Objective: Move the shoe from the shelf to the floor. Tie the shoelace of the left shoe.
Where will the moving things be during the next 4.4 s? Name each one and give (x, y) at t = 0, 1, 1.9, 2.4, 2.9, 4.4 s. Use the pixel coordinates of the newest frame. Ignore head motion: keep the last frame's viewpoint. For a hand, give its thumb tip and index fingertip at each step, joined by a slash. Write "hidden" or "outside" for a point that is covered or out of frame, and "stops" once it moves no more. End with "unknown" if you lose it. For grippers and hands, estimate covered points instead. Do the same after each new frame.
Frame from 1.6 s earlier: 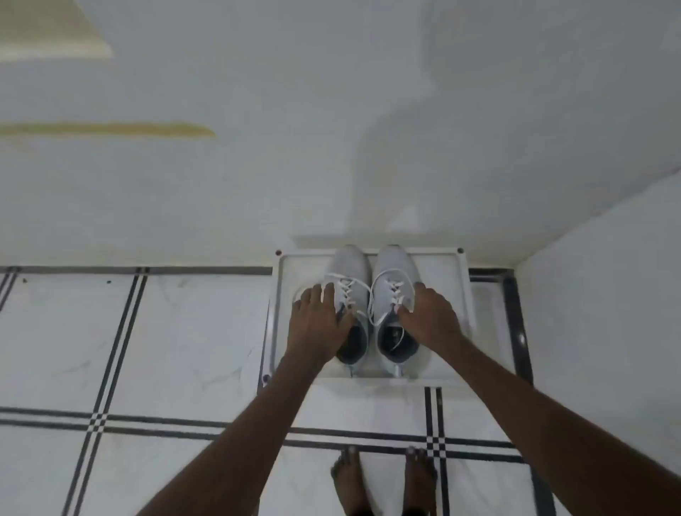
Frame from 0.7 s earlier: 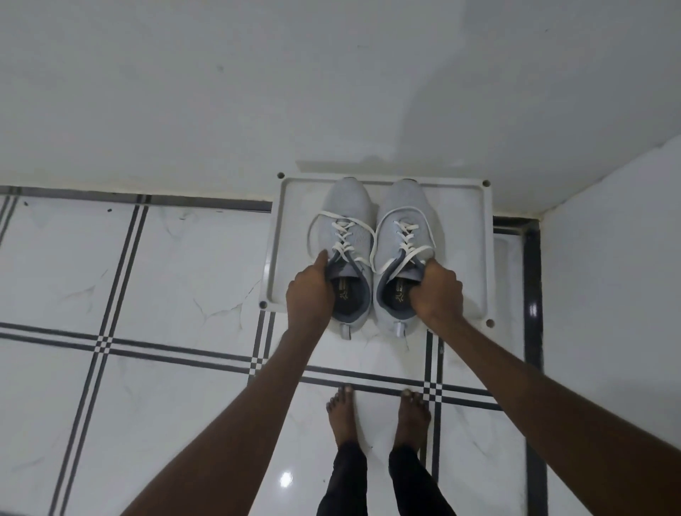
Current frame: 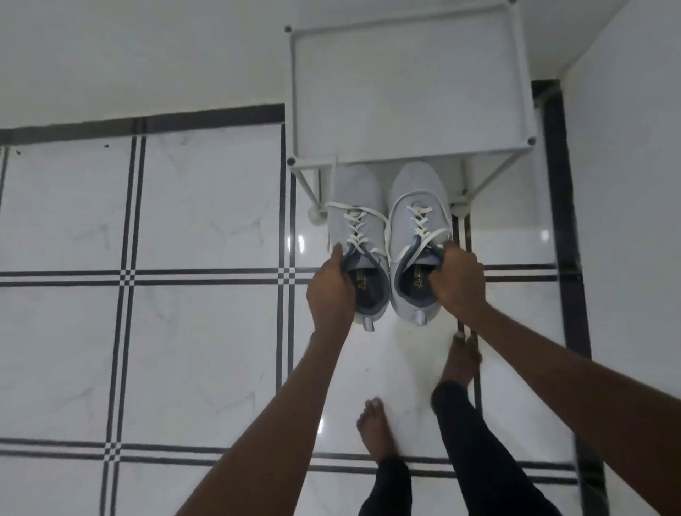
gray sneaker with white laces: (359, 243) (366, 279) (325, 289) (320, 291) (319, 291) (322, 300)
gray sneaker with white laces: (418, 241) (398, 277) (392, 281) stops
left hand: (334, 269)/(338, 242) (358, 292)/(353, 275) (311, 289)/(307, 298) (311, 291)/(308, 296) (313, 291)/(307, 286) (314, 275)/(319, 274)
right hand: (444, 270)/(444, 261) (405, 292)/(415, 278) (342, 282)/(342, 285) (338, 286)/(335, 285) (327, 291)/(328, 291) (326, 264)/(323, 270)

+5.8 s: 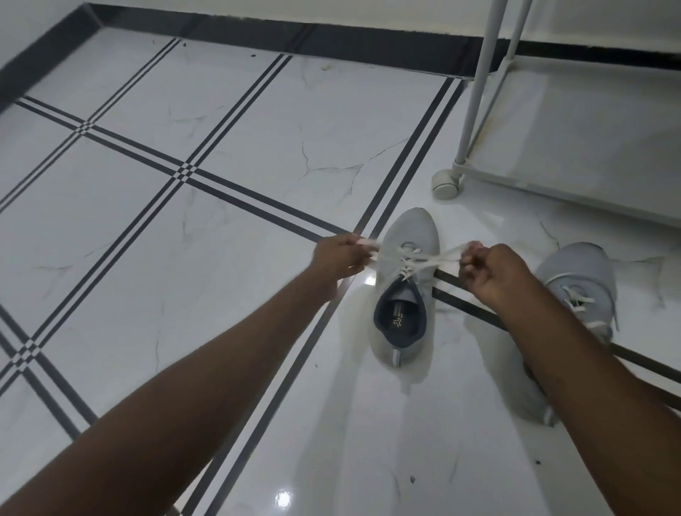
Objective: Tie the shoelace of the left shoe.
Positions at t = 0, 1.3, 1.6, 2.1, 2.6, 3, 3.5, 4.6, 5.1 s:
left hand: (370, 252)/(369, 251) (347, 292)/(351, 300) (377, 259)/(378, 265) (401, 254)/(410, 259) (403, 269)/(409, 272) (411, 264)/(415, 272) (403, 274)/(402, 271) (374, 279)/(369, 285) (395, 295)/(380, 290)
right hand: (472, 258)/(471, 248) (453, 305)/(450, 305) (428, 281)/(428, 287) (414, 260)/(413, 264) (426, 267)/(411, 257) (415, 275)/(414, 257) (418, 277)/(417, 268) (462, 282)/(454, 277) (430, 257)/(428, 263)

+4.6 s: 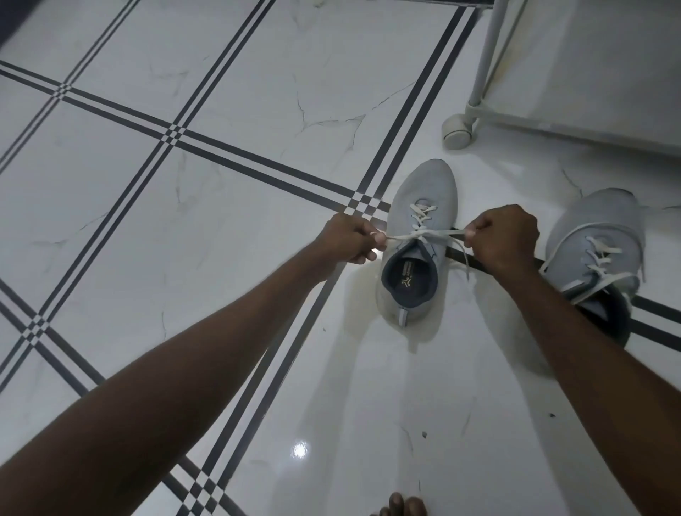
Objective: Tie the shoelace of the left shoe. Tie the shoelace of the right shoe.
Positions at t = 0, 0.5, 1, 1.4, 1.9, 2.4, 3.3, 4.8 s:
gray sneaker with white laces: (596, 270) (596, 270) (596, 270) (596, 270) (596, 270) (596, 270) (632, 286) (641, 291)
left hand: (381, 238)/(376, 245) (404, 254)/(388, 250) (370, 249)/(390, 244) (353, 266)/(369, 275) (357, 262)/(367, 266) (517, 239)/(518, 238) (564, 282)/(568, 279) (591, 231)/(585, 235)
right hand: (476, 238)/(468, 232) (441, 212)/(439, 218) (460, 227)/(451, 216) (466, 233)/(456, 225) (450, 231)/(441, 228) (567, 235)/(568, 239) (637, 299)/(633, 290) (656, 254)/(650, 254)

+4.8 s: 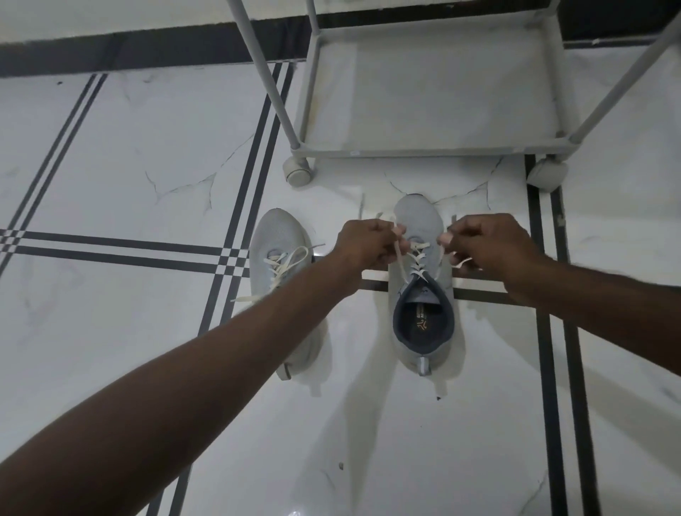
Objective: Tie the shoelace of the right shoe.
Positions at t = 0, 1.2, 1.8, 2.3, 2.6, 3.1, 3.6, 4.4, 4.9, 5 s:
gray sneaker with white laces: (420, 281) (414, 266) (416, 268) (417, 270) (415, 271) (409, 275) stops
left hand: (400, 233)/(401, 236) (405, 226)/(402, 226) (348, 271)/(347, 276) (410, 270)/(403, 262) (389, 272)/(397, 265) (357, 283)/(368, 287) (393, 246)/(396, 251) (392, 255)/(406, 245) (405, 247)/(410, 258) (408, 249)/(410, 256)
right hand: (444, 240)/(443, 240) (414, 236)/(404, 241) (512, 252)/(504, 249) (434, 272)/(421, 261) (440, 266)/(431, 267) (454, 280)/(448, 277) (428, 260)/(422, 264) (414, 255)/(399, 242) stops

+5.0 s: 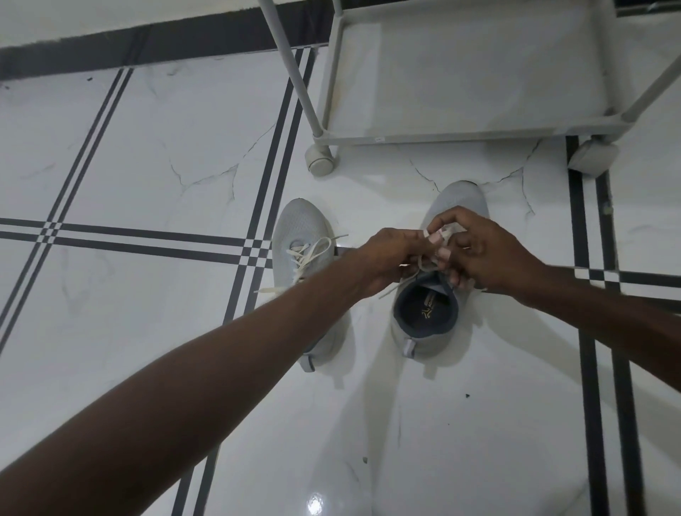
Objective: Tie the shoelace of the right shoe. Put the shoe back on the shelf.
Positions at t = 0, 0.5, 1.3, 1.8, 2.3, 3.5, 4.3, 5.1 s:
gray sneaker with white laces: (304, 272) (304, 272) (304, 272) (304, 272) (304, 272) (311, 278) (335, 177) hidden
gray sneaker with white laces: (438, 268) (438, 268) (440, 257) (438, 261) (441, 262) (437, 267) (472, 207) hidden
left hand: (437, 239)/(440, 247) (427, 255)/(432, 248) (378, 274)/(384, 277) (405, 269)/(395, 272) (375, 281)/(388, 288) (314, 323)/(298, 293) (327, 278)/(331, 227) unknown
right hand: (441, 247)/(432, 232) (444, 252)/(435, 251) (478, 252)/(478, 253) (455, 221)/(442, 227) (468, 243)/(460, 235) (432, 310)/(457, 273) (506, 273)/(503, 222) unknown

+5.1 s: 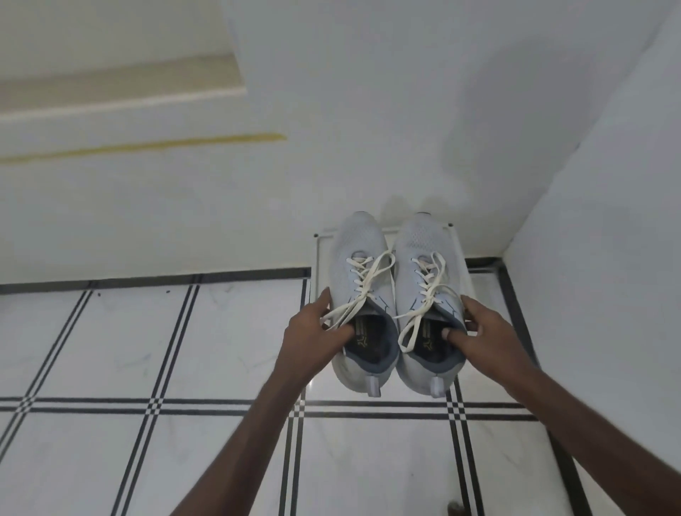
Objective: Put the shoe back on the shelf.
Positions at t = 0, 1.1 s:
gray sneaker with white laces: (363, 302) (371, 259)
gray sneaker with white laces: (429, 302) (404, 258)
left hand: (348, 330)/(349, 308) (370, 273)/(359, 267)
right hand: (445, 334)/(441, 307) (406, 271)/(415, 264)

